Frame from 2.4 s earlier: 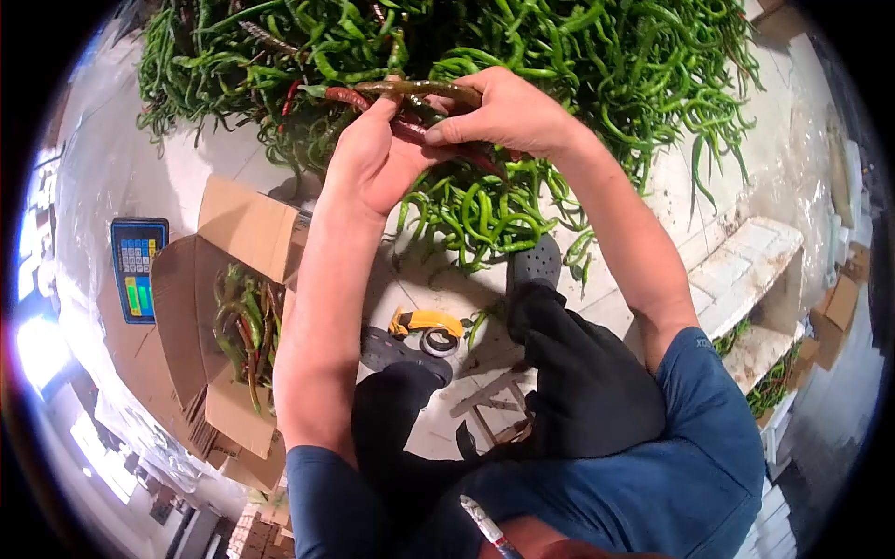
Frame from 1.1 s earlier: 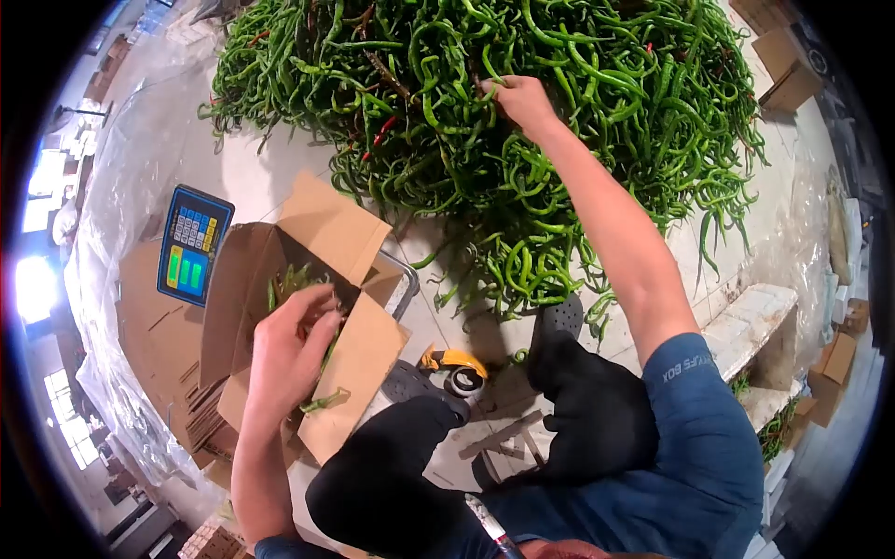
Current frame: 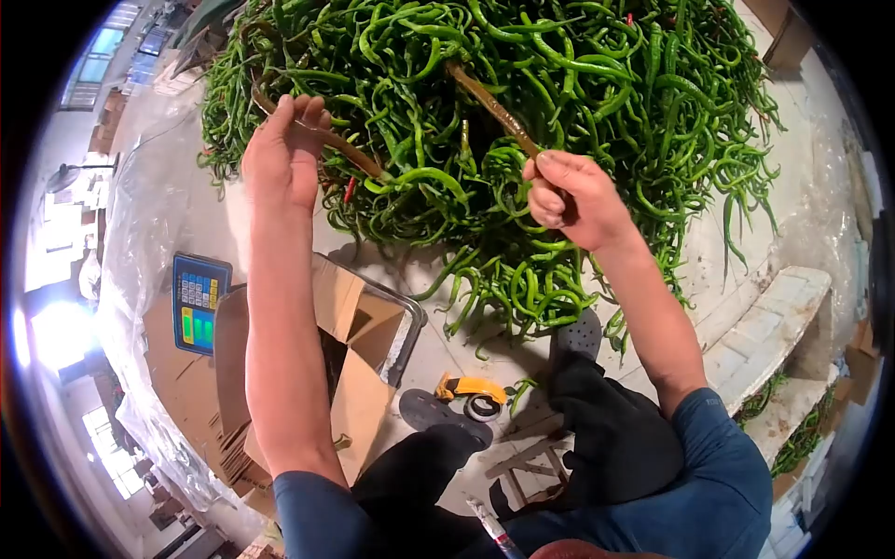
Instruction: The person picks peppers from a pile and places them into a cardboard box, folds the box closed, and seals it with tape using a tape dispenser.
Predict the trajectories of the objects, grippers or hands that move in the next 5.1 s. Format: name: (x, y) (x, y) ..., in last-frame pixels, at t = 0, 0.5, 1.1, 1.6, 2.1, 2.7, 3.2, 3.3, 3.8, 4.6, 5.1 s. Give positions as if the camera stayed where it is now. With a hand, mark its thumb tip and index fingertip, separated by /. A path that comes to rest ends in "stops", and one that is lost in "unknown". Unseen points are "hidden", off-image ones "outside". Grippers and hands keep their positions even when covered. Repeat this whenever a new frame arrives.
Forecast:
long reddish-brown pepper: (322, 136) (363, 121) (371, 180) (319, 206) (338, 211) (362, 206) (353, 187) (351, 188) (468, 250) (458, 280) (271, 335)
pair of long olive-brown peppers: (496, 109) (474, 107) (500, 106) (504, 107) (476, 126) (502, 149) (537, 162) (534, 187) (524, 233) (474, 280) (282, 370)
left hand: (285, 101)/(292, 103) (321, 91)/(342, 92) (374, 152)/(383, 151) (288, 178)/(312, 169) (324, 186)/(331, 175) (354, 170)/(367, 162) (347, 141)/(368, 144) (351, 138)/(376, 140) (490, 242)/(500, 225) (469, 275)/(503, 271) (133, 333)/(171, 333)
right hand: (544, 159)/(533, 179) (476, 125)/(483, 128) (539, 147)/(549, 154) (561, 157)/(565, 162) (511, 186)/(503, 178) (506, 183)/(509, 180) (568, 216)/(562, 186) (575, 243)/(571, 212) (574, 301)/(569, 265) (550, 327)/(547, 297) (515, 315)/(515, 309)

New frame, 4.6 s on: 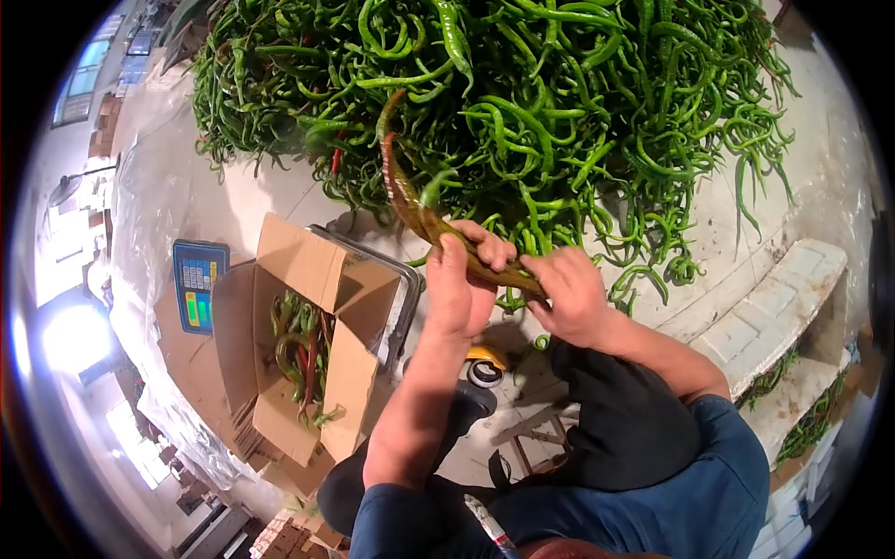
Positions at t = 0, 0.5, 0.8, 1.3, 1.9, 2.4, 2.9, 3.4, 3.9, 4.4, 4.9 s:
long reddish-brown pepper: (445, 245) (259, 310) (246, 317) (285, 332) (285, 332) (285, 332) (285, 332) (285, 332) hidden hidden hidden
pair of long olive-brown peppers: (454, 245) (258, 346) (230, 351) (279, 348) stops
long bright red pepper: (336, 159) (336, 159) (336, 159) (342, 165) (345, 217) (333, 152) (286, 156) (294, 145) (270, 372) (307, 305) (326, 378)
long curved dark brown-green pepper: hidden hidden hidden hidden hidden (252, 138) (209, 138) (234, 156) (218, 415) (205, 426) (232, 412)
left hand: (435, 240)/(476, 234) (121, 327)/(148, 323) (243, 380)/(222, 364) (336, 509)/(308, 471) (345, 487)/(325, 446) (326, 480)/(306, 444) (323, 482)/(307, 447) (318, 480)/(305, 445) (242, 419)/(242, 400) (229, 436)/(225, 421) (238, 422)/(236, 404)
right hand: (537, 293)/(530, 261) (505, 280)/(505, 274) (425, 233)/(421, 224) (353, 174)/(352, 166) (365, 229)/(330, 227) (268, 144)/(270, 126) (203, 125)/(205, 119) (167, 78)/(195, 80) (143, 368)/(163, 360) (214, 270)/(227, 275) (274, 350)/(285, 350)

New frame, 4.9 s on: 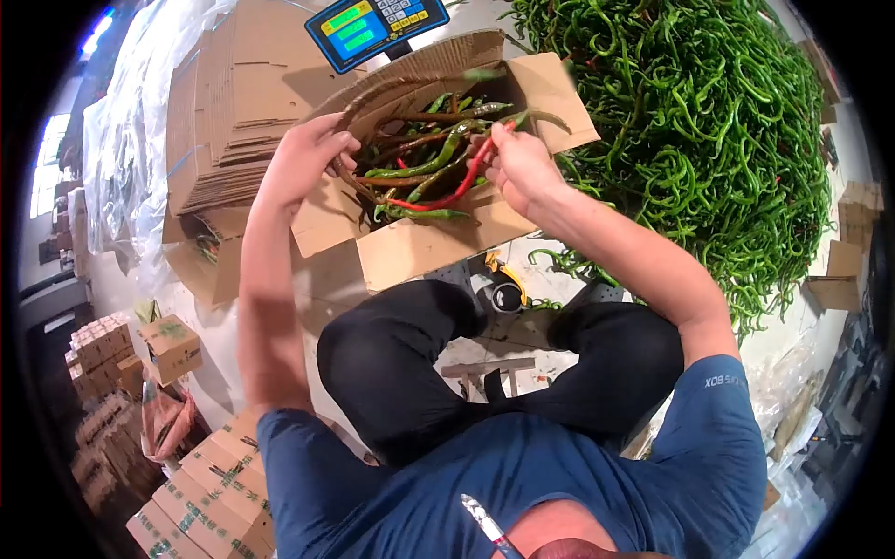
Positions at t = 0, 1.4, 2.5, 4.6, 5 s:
long bright red pepper: (459, 189) (450, 147) stops
long curved dark brown-green pepper: (343, 123) (372, 165) (394, 177) (358, 173) (358, 173)
left hand: (346, 137)/(351, 121) (376, 158)/(375, 135) (432, 173)/(434, 145) (284, 455)/(278, 451) (303, 483)/(299, 480)
right hand: (493, 124)/(483, 134) (592, 136)/(591, 129) (804, 139)/(786, 127) outside outside

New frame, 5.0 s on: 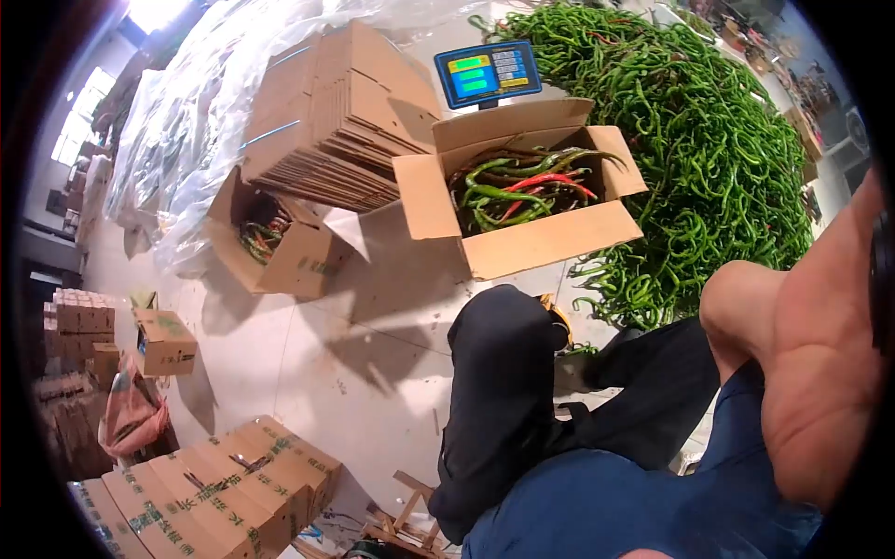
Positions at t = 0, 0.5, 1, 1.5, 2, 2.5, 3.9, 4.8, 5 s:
short red-brown pepper: hidden hidden hidden hidden hidden (674, 64) (564, 187) stops
left hand: (307, 516)/(301, 513) (315, 544)/(310, 542) (365, 385)/(355, 366) (694, 315)/(712, 294) (660, 301)/(664, 280) (659, 289)/(666, 271) (687, 255)/(684, 238) (678, 273)/(685, 254) (682, 274)/(684, 256)
right hand: (725, 315)/(723, 206) (792, 378)/(810, 295) (863, 260)/(866, 222) (802, 122)/(798, 109) (672, 71)/(676, 74) (682, 70)/(674, 65) (678, 80)/(680, 80) (716, 47)/(713, 51) (696, 39)/(698, 46)

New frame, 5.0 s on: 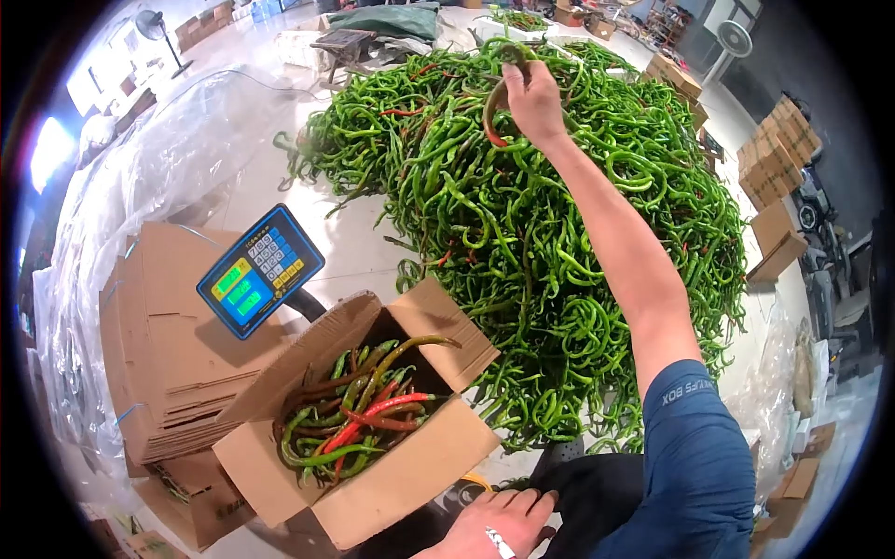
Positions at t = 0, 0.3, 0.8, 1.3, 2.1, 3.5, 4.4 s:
curved olive peppers with orange tip: (496, 95) (482, 132) (471, 170) (476, 156) (438, 330) hidden hidden
left hand: (544, 533)/(549, 497) (539, 539)/(542, 503) (538, 538)/(543, 502) (525, 546)/(537, 508) (550, 542)/(552, 517) outside/(556, 541) (553, 555)/(557, 532)
right hand: (506, 67)/(514, 76) (480, 106)/(486, 118) (460, 144)/(470, 150) (460, 124)/(468, 129) (437, 298)/(422, 295) (732, 452)/(735, 451) (486, 239)/(481, 246)

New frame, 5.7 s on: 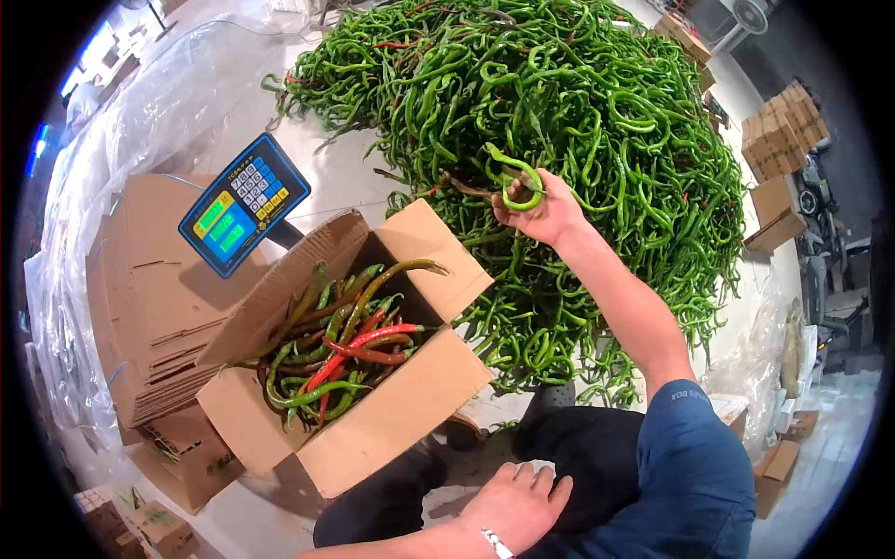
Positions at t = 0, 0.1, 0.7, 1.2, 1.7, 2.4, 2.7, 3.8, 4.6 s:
bunch of long brown peppers: (478, 191) (477, 195) (481, 200) (494, 197) (606, 245) (652, 278) (666, 288) (629, 395) (525, 436)
curled bright green pepper: (531, 179) (532, 182) (526, 189) (522, 223) (575, 279) (647, 368) (639, 365) hidden hidden
left hand: (552, 508)/(562, 485) (550, 509)/(558, 486) (540, 509)/(559, 481) (535, 513)/(556, 484) (544, 503)/(551, 468) (653, 377)/(645, 375) (625, 387)/(621, 392) (569, 331)/(601, 327) (627, 463)/(615, 424)
right hand: (532, 170)/(521, 180) (534, 175)/(522, 186) (527, 180)/(511, 194) (518, 204)/(508, 217) (626, 286)/(612, 307) (658, 354)/(645, 349) (663, 326)/(644, 340) (648, 479)/(654, 465) (571, 492)/(579, 477)

